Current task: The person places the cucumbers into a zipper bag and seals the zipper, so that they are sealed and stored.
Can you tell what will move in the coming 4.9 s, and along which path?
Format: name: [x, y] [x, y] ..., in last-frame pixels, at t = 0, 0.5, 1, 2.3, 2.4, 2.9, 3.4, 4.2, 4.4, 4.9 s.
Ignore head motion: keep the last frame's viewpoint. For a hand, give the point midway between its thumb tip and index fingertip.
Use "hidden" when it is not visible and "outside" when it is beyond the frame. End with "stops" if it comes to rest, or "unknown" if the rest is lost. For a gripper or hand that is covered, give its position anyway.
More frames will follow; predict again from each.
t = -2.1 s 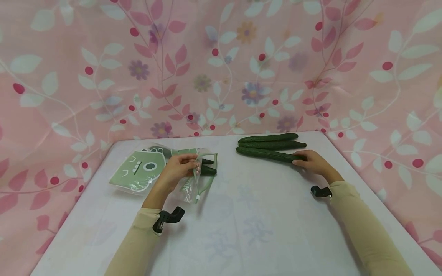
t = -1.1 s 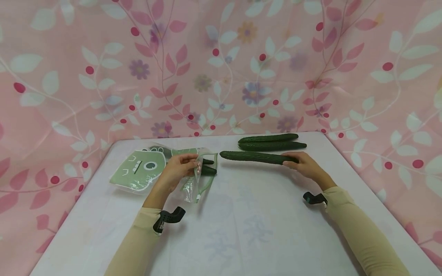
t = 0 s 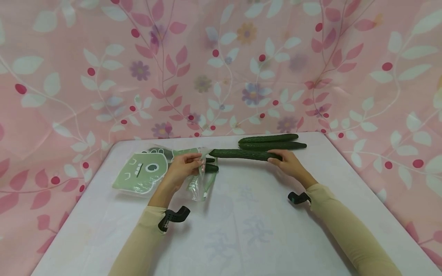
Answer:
green cucumber: [245, 154] [242, 155] [234, 156] [218, 164] [216, 165] [211, 169] [210, 172] stops
right hand: [266, 156] [263, 157] [254, 158] [236, 165] [234, 166] [223, 171] [219, 173] [232, 177] [230, 175] [222, 174]

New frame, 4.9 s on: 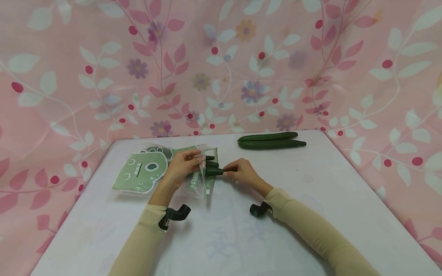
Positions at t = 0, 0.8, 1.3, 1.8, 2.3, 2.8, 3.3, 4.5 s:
green cucumber: [208, 172] [206, 171] [201, 174] stops
right hand: [222, 173] [210, 172] [207, 173] [220, 166] [216, 166] [213, 165] [212, 166] [219, 171]

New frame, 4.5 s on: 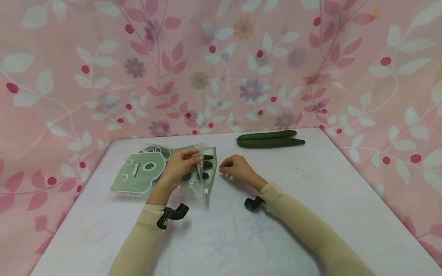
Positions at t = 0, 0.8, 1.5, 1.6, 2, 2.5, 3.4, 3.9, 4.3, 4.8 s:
green cucumber: [271, 143] [271, 143] [271, 143] [271, 143] [266, 144] [265, 145] [266, 140] [265, 140] [263, 143] [257, 145]
right hand: [218, 170] [260, 144] [289, 136] [290, 137] [290, 141] [288, 144] [290, 142] [290, 141] [288, 143] [284, 144]

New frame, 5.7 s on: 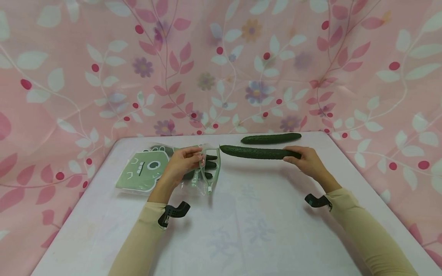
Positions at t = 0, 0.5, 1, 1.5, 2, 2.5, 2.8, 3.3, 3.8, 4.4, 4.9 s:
green cucumber: [260, 153] [253, 158] [242, 163] [233, 166] [224, 168] [217, 170] [212, 171] [208, 173] [205, 174] [203, 175] [203, 179]
left hand: [200, 153] [201, 153] [199, 152] [194, 150] stops
right hand: [282, 155] [276, 159] [267, 162] [258, 166] [249, 167] [241, 169] [235, 170] [226, 172] [217, 174] [211, 175] [214, 180]

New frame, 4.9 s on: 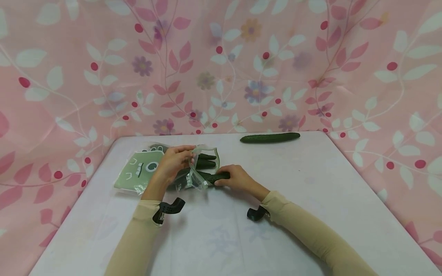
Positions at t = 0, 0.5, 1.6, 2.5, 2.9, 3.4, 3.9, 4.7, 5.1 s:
green cucumber: [202, 179] [204, 180] [197, 177] [189, 176] [186, 177] stops
right hand: [214, 180] [229, 180] [216, 177] [204, 177] [200, 179] [207, 179] [221, 171] [257, 146] [272, 138]

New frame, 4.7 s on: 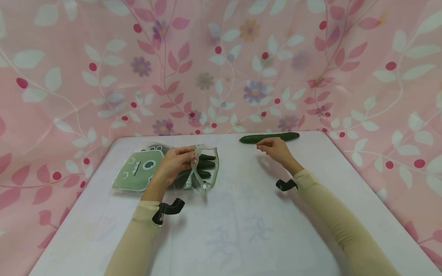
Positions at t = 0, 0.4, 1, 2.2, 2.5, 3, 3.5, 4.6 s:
right hand: [256, 146] [271, 138] [284, 134] [289, 142] [289, 142] [292, 141] [293, 137] [291, 143]

